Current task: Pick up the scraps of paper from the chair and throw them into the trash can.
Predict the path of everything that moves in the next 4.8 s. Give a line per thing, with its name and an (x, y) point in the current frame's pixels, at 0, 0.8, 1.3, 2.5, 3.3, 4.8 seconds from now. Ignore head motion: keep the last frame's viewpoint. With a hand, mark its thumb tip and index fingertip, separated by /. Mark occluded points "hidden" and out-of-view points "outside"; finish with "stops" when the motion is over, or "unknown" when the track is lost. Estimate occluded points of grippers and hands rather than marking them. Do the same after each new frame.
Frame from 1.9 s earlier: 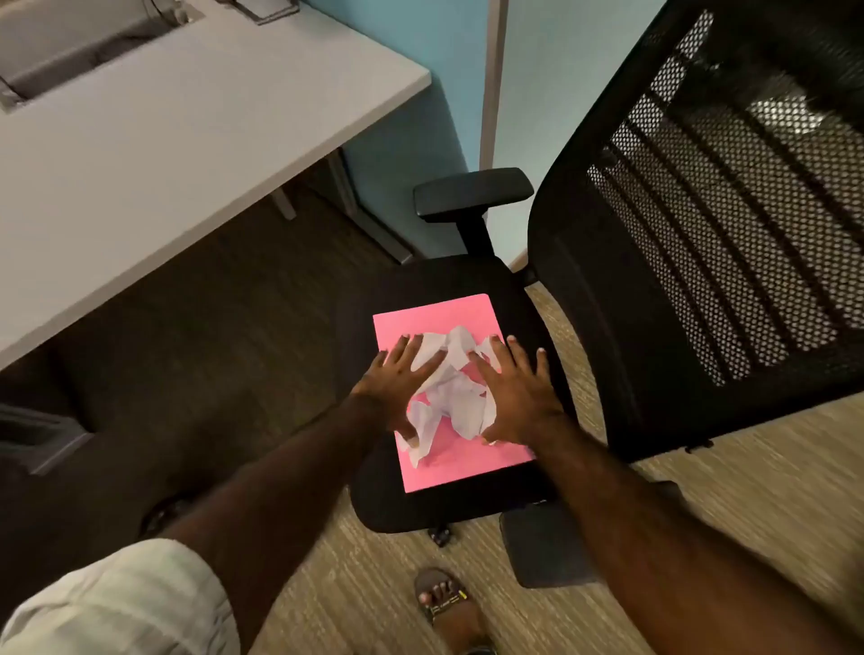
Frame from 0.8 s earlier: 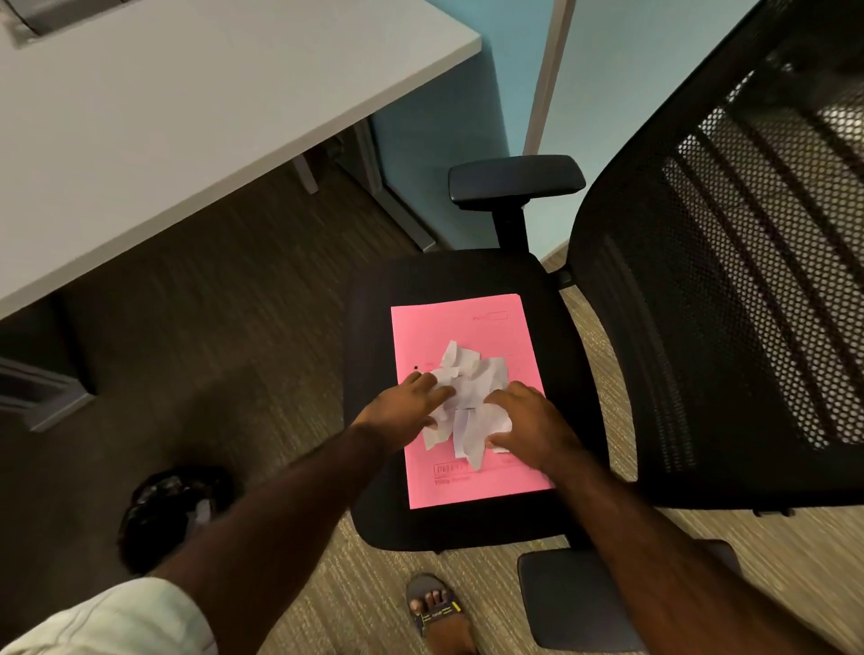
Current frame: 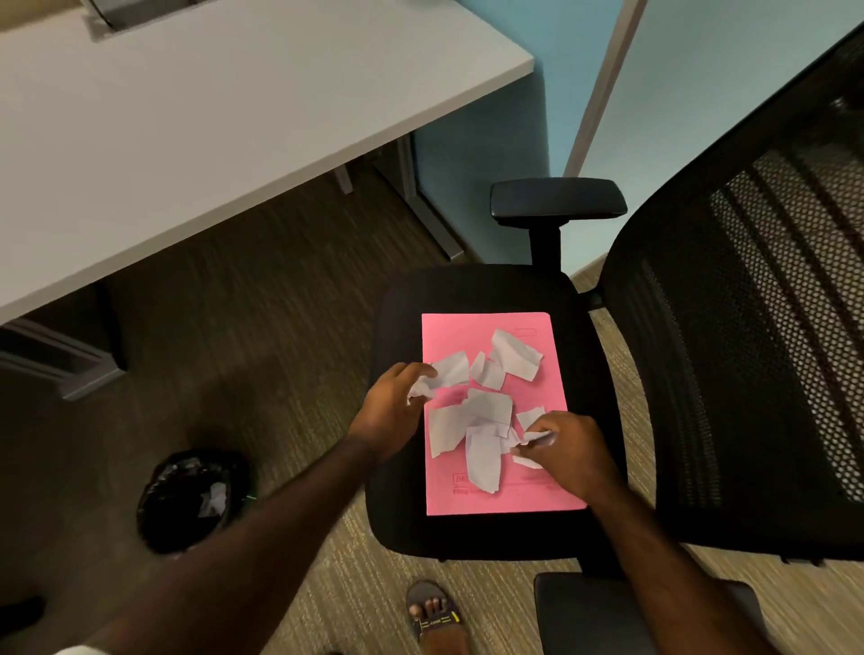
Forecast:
crumpled white paper scraps: (435, 378) (349, 397) (218, 453) (188, 518) (199, 509) (199, 509)
small bunch of white paper scraps: (532, 435) (384, 420) (195, 460) (133, 510) hidden hidden
flat torn white paper scraps: (514, 355) (514, 355) (514, 355) (514, 355) (514, 355) (498, 362)
left hand: (428, 401)/(433, 376) (328, 415)/(314, 399) (164, 468)/(147, 462) (120, 517)/(110, 525) (178, 432)/(169, 433) (479, 436)/(467, 389)
right hand: (515, 456)/(527, 444) (384, 410)/(383, 404) (194, 470)/(199, 458) (149, 505)/(151, 498) (203, 446)/(207, 427) (485, 385)/(505, 346)

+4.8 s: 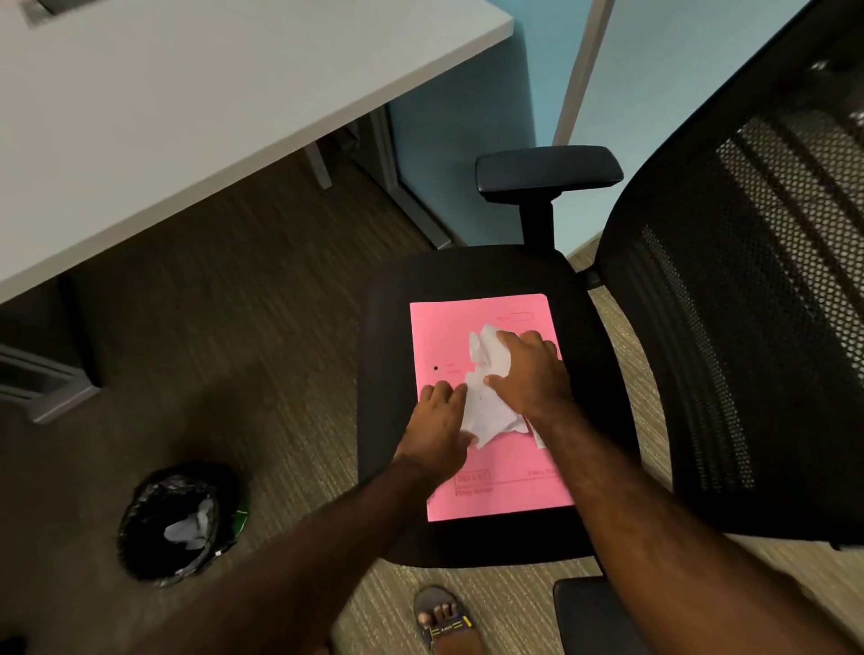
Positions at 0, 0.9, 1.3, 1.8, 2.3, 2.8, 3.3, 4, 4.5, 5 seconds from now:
folded white paper scraps: (475, 412) (383, 414) (301, 415) (104, 506) (56, 583) (85, 564) hidden hidden hidden hidden
flat torn white paper scraps: (495, 350) (508, 349) (466, 327) (220, 443) (161, 522) (182, 509) (185, 522) stops
wad of white paper scraps: (508, 420) (508, 420) (508, 420) (508, 420) (508, 420) (508, 420) (508, 420) (508, 420) (488, 402) (493, 400)
left hand: (479, 432)/(464, 381) (397, 403)/(388, 395) (306, 402)/(311, 400) (108, 492)/(114, 492) (66, 569)/(66, 571) (65, 565)/(70, 574) (82, 526)/(81, 532) (384, 386)/(371, 344) (483, 441)/(499, 358) (484, 418)/(491, 365)
right hand: (483, 376)/(502, 332) (507, 351)/(512, 336) (436, 329)/(449, 318) (158, 470)/(151, 448) (101, 546)/(95, 527) (101, 554)/(126, 518) (100, 543)/(122, 503) (385, 408)/(399, 364) (501, 419)/(550, 385) (486, 411)/(523, 379)

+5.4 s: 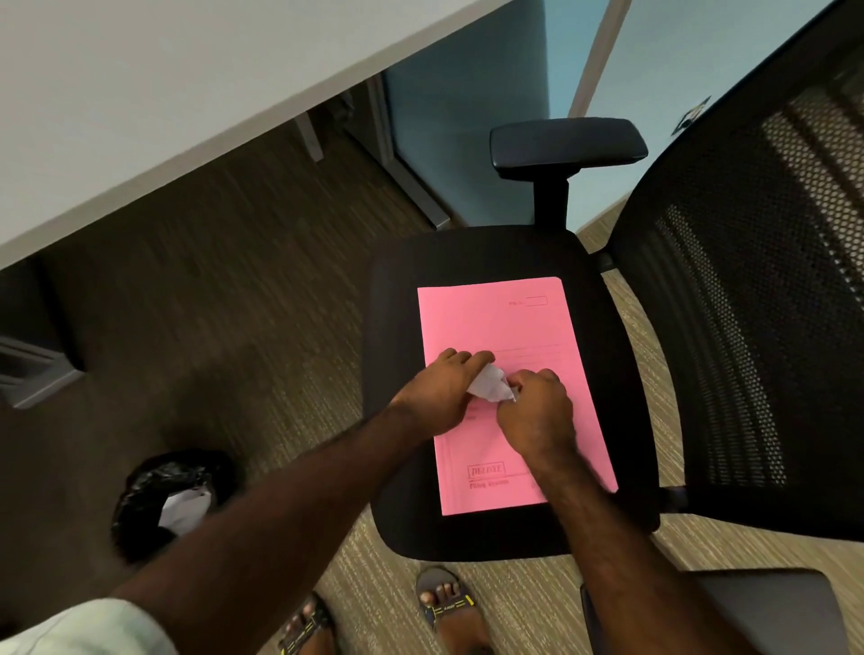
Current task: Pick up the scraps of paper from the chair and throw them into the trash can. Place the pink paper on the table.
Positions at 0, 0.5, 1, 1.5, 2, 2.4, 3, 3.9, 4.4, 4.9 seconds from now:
wad of white paper scraps: (493, 384) (413, 373) (243, 425) (146, 508) (175, 512) stops
pink paper folder: (509, 390) (509, 390) (509, 390) (509, 390) (509, 390) (509, 390) (509, 390) (509, 391) (436, 384) (151, 358)
left hand: (482, 397)/(491, 359) (404, 381)/(394, 358) (192, 455)/(194, 434) (80, 550)/(78, 533) (84, 550)/(66, 547) (88, 541)/(83, 534) (155, 474)/(160, 463) (452, 422)/(430, 407) (362, 425)/(367, 418) (58, 432)/(78, 412)
right hand: (501, 395)/(510, 384) (410, 381)/(406, 365) (195, 455)/(183, 434) (69, 570)/(65, 532) (76, 574)/(83, 530) (93, 562)/(96, 523) (220, 479)/(223, 445) (554, 413)/(579, 396) (495, 417)/(516, 384) (261, 391)/(260, 325)

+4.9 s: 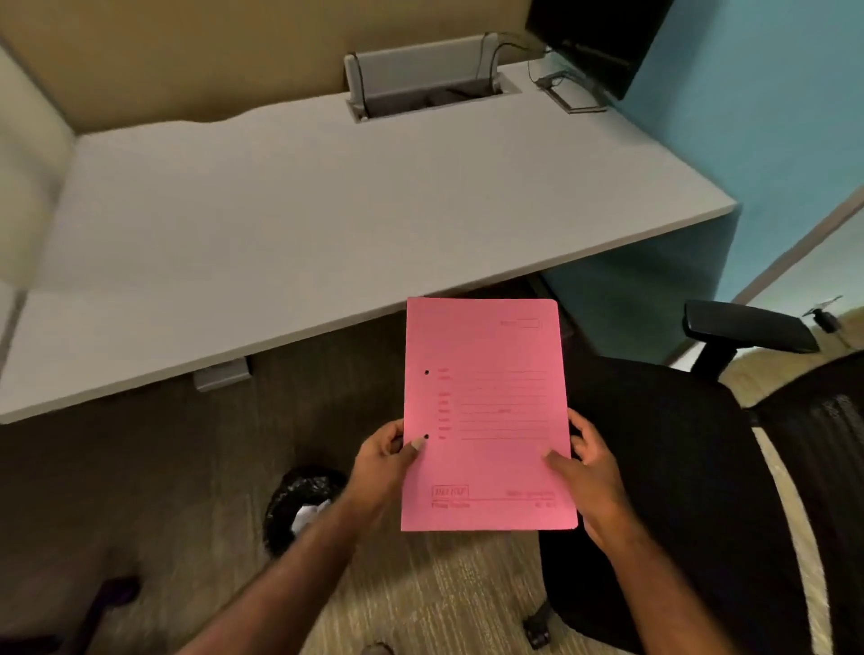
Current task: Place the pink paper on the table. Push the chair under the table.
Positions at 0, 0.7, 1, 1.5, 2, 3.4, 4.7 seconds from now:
pink paper folder: (486, 412) (271, 250) (243, 174) (238, 123) (259, 130) (271, 146) (271, 146)
left hand: (419, 443)/(422, 432) (164, 273)/(186, 258) (149, 230)/(167, 201) (173, 155)/(175, 140) (205, 154)/(208, 141) (214, 173)/(202, 154) (551, 393)/(549, 354)
right hand: (541, 455)/(562, 412) (342, 268)/(370, 227) (308, 182)/(330, 150) (284, 122)/(294, 101) (296, 127)/(302, 113) (279, 167)/(284, 142) (793, 382)/(831, 324)

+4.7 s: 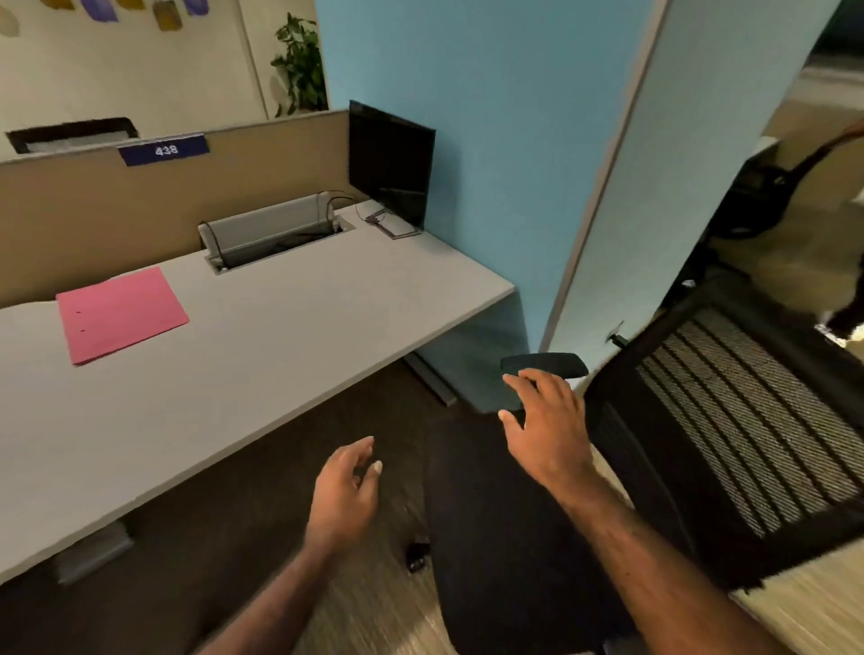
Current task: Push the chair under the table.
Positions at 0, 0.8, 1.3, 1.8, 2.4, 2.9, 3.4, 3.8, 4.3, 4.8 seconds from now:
black mesh office chair: (607, 493) (607, 493) (609, 484) (607, 483) (581, 484) (531, 463) (464, 466) (415, 471) (380, 471) (367, 469)
left hand: (377, 467)/(372, 438) (670, 570)/(646, 536) outside/(642, 620) outside/(638, 622) (592, 646)/(580, 602) (472, 607)/(474, 574) (353, 568)/(356, 552) (357, 529)/(348, 531) (238, 472)/(304, 488) (198, 455)/(275, 477)
right hand: (502, 416)/(510, 377) (811, 397)/(832, 347) (811, 410)/(826, 353) (801, 409)/(819, 352) (762, 408)/(776, 355) (669, 406)/(676, 365) (576, 411)/(562, 395) (443, 428)/(458, 437) (325, 431)/(369, 449) (289, 430)/(331, 437)

